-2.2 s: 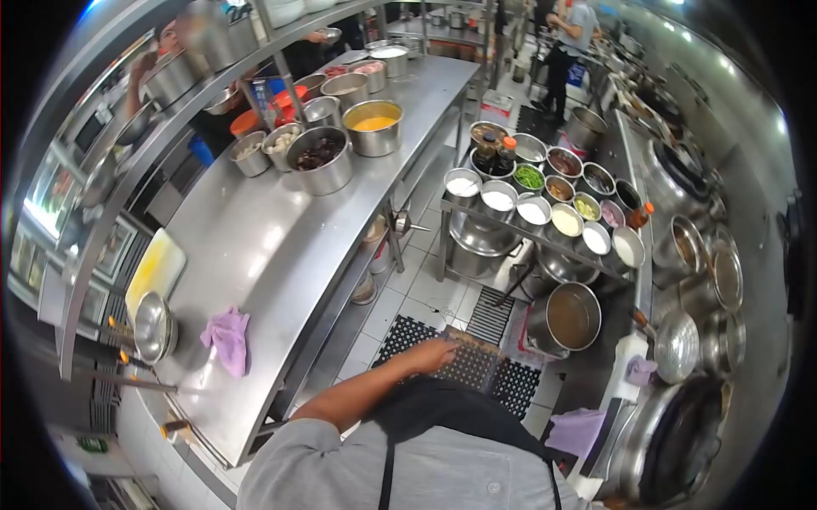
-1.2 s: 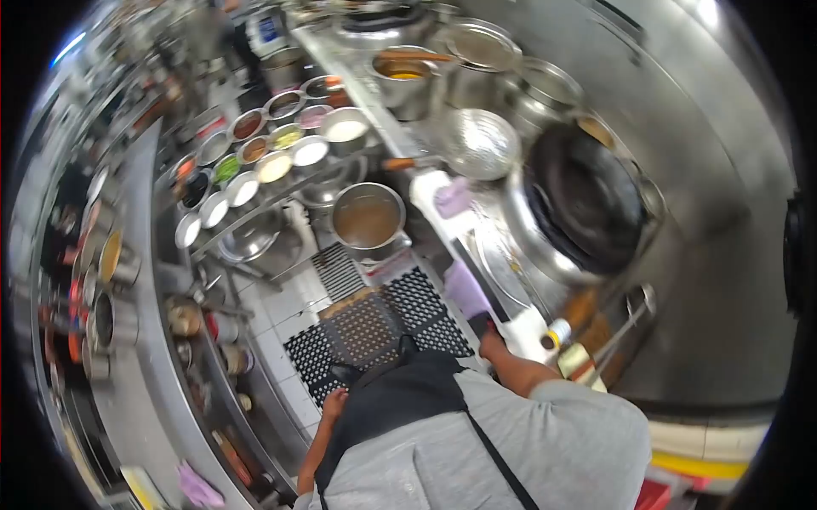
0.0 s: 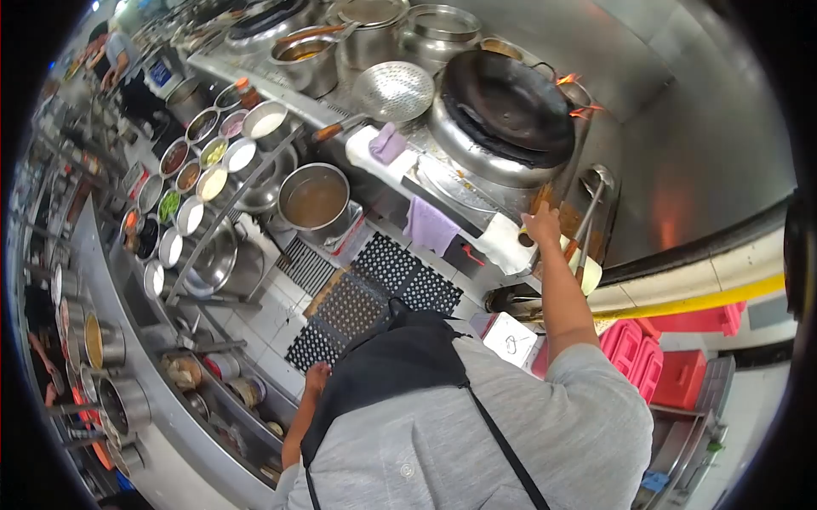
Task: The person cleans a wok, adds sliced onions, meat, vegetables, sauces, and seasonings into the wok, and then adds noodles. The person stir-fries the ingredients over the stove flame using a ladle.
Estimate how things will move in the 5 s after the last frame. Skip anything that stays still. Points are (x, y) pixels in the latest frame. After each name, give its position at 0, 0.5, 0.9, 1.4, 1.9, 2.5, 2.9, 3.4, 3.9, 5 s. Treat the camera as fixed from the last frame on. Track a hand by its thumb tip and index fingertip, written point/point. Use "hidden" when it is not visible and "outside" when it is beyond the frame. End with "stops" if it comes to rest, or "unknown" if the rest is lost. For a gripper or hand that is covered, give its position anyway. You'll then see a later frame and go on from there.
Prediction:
bamboo wok brush: (539, 210) (563, 201) (533, 227) (603, 115) (508, 111) (562, 101) (518, 130) (563, 116) (561, 195) hidden
left hand: (328, 366)/(329, 369) (334, 384)/(335, 384) (332, 372)/(333, 371) (327, 380)/(328, 386) (340, 316)/(341, 315) (346, 313)/(348, 314) (351, 313)/(351, 312) (341, 325)/(341, 325) (338, 351)/(339, 351) (354, 419)/(352, 418)
right hand: (525, 217)/(544, 204) (536, 227)/(562, 212) (523, 250)/(543, 233) (586, 136)/(608, 121) (530, 120)/(525, 104) (551, 113)/(560, 102) (531, 130)/(526, 119) (560, 127)/(566, 121) (547, 193)/(562, 193) (447, 271)/(450, 273)

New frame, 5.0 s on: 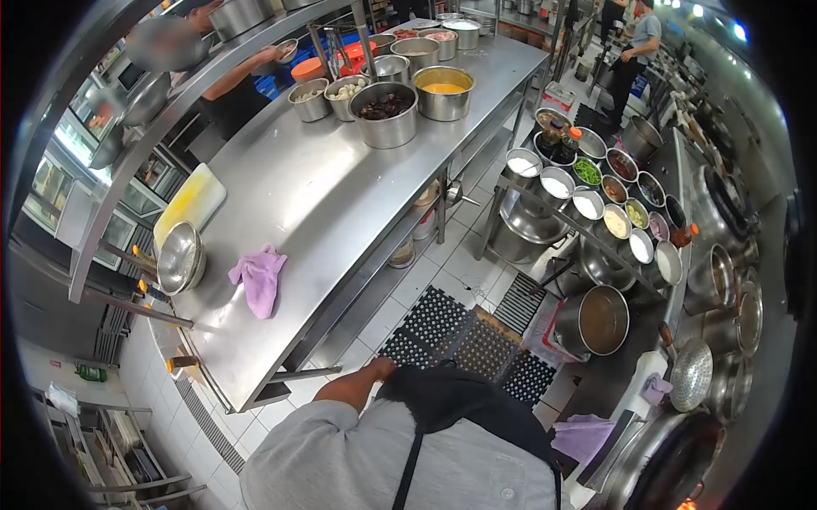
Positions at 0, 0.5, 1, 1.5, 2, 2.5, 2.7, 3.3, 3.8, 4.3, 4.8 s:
long steel ladle with wooden handle: hidden hidden hidden hidden hidden hidden hidden outside outside (686, 486) (715, 378)
left hand: (390, 373)/(390, 371) (426, 349)/(434, 344) (401, 295)/(409, 283) (373, 241)/(369, 225) (376, 240)/(368, 227) (375, 239)/(369, 225) (374, 239)/(369, 225) (435, 369)/(440, 365) (451, 339)/(449, 337) (481, 365)/(482, 362) (438, 393)/(433, 392)
right hand: (536, 452)/(533, 454) (521, 454)/(516, 456) (532, 481)/(532, 484) (530, 479)/(530, 479) (536, 475)/(534, 470) (541, 471)/(541, 472) (539, 475)/(543, 477) outside outside (705, 470)/(697, 477) (742, 370)/(741, 367)

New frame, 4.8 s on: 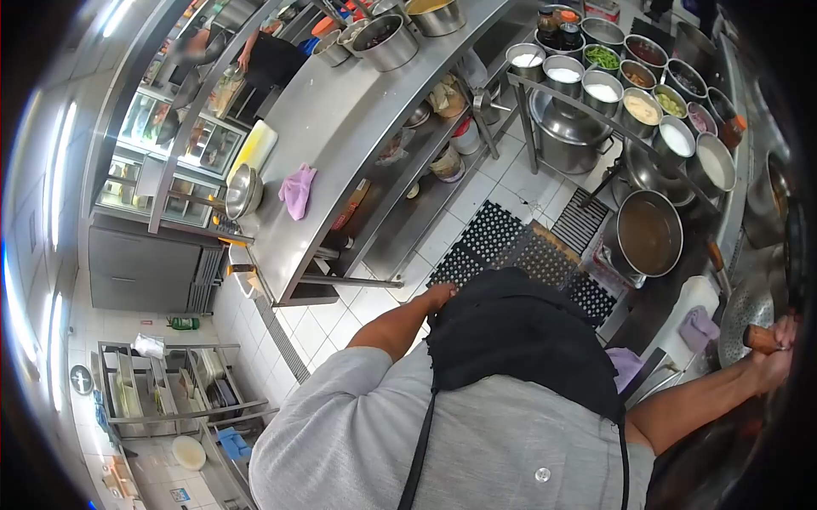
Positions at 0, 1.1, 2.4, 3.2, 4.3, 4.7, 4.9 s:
long steel ladle with wooden handle: (774, 344) hidden hidden outside (670, 485) stops
left hand: (456, 293)/(456, 293) (528, 237)/(529, 236) (534, 253)/(531, 254) (561, 264)/(562, 262) (703, 125)/(708, 124) (700, 137)/(700, 134) (704, 140)/(701, 138)

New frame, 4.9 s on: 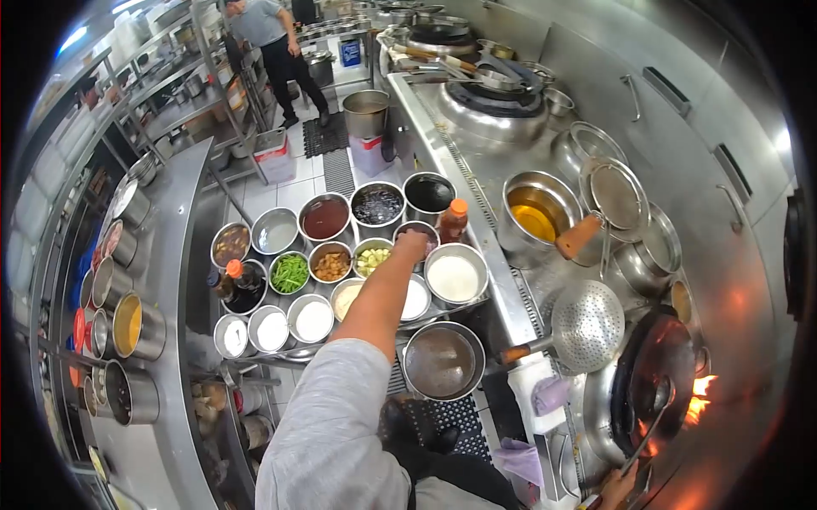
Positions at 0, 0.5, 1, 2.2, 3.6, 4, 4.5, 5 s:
long steel ladle with wooden handle: (645, 440) (645, 441) (642, 444) (642, 469) (649, 459) (637, 477) stops
handful of sliced red onions: hidden (425, 248) (409, 229) (662, 344) (650, 401) stops
left hand: (427, 246)/(423, 242) (422, 251)/(418, 244) (416, 234)/(417, 223) (681, 365)/(684, 360) (633, 447)/(632, 443) (373, 486)/(373, 486) outside (172, 503)/(164, 500)
right hand: (621, 468)/(637, 457) (619, 471)/(638, 457) (622, 470)/(639, 457) (617, 493)/(630, 483) (630, 485)/(645, 467) (530, 498)/(535, 487) (484, 489)/(487, 481) (475, 496)/(478, 489)

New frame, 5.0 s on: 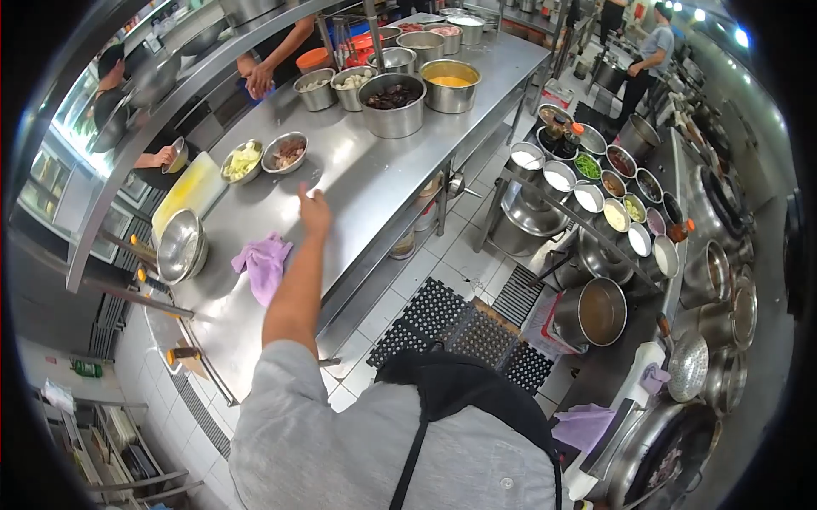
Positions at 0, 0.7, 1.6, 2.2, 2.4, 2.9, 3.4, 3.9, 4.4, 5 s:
long steel ladle with wooden handle: (645, 496) (645, 496) (655, 480) outside outside (660, 509) (651, 499) (655, 496) (656, 496) (653, 490)
small steel bowl: (285, 153) (318, 168) (668, 357) (711, 415) (709, 436) (714, 457) (717, 425) (719, 385) (679, 312) (521, 184)
portion of sliced meat: (288, 153) (323, 168) (668, 363) (707, 416) (707, 436) (684, 468) (687, 469) (682, 470) (682, 467) (674, 459)
red burner valve lever: hidden (553, 436) hidden hidden hidden hidden hidden hidden hidden (559, 460)
left hand: (318, 191)/(307, 184) (304, 189)/(297, 178) (603, 305)/(610, 289) (698, 387)/(706, 384) (706, 419)/(718, 417) (705, 445)/(715, 460) (711, 415)/(725, 404) (700, 368)/(711, 354) (622, 282)/(627, 258) (469, 202)/(456, 179)
right hand: (531, 426)/(534, 424) (564, 440)/(566, 439) (630, 499)/(641, 493) outside outside outside outside (634, 509)/(644, 509) outside (627, 495)/(637, 498)

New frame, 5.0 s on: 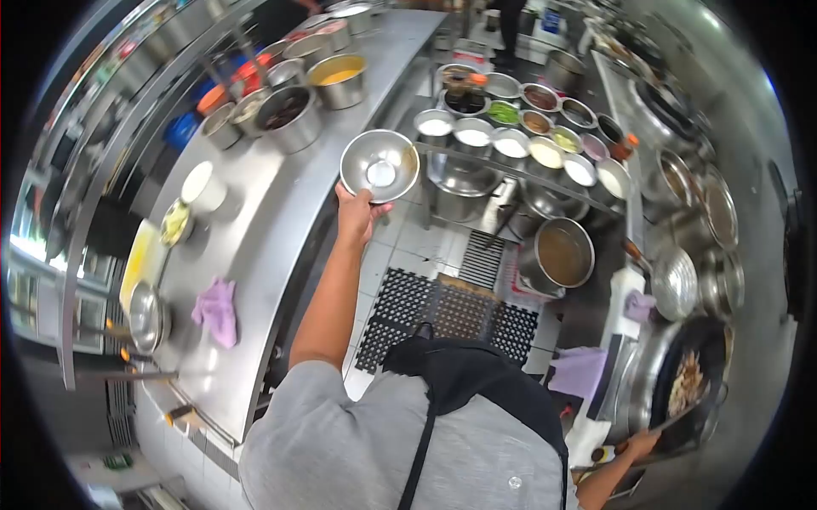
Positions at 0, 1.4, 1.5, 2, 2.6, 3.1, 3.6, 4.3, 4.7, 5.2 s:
long steel ladle with wooden handle: (674, 418) (690, 416) (690, 409) (676, 437) (682, 407) (683, 432) (691, 413) (682, 425) (686, 418) (678, 462)
portion of sliced meat: (687, 382) (691, 380) (695, 381) (697, 380) (700, 374) (697, 377) (693, 379) (705, 382) (694, 382) (705, 388)
left hand: (371, 193)/(355, 174) (529, 290)/(532, 286) (523, 294)/(524, 291) (538, 318)/(537, 318) (549, 426)/(547, 429) (555, 395)/(551, 396) (488, 296)/(489, 297) (514, 309)/(515, 309) (508, 307)/(508, 309) (494, 305)/(497, 304)
right hand: (647, 430)/(660, 430) (672, 432)/(680, 427) (668, 440)/(681, 429) (645, 481)/(666, 464) (657, 440)/(669, 432) (657, 453)/(668, 450) (670, 432)/(679, 426) (655, 463)/(674, 447) (663, 446)/(680, 433) outside/(669, 494)

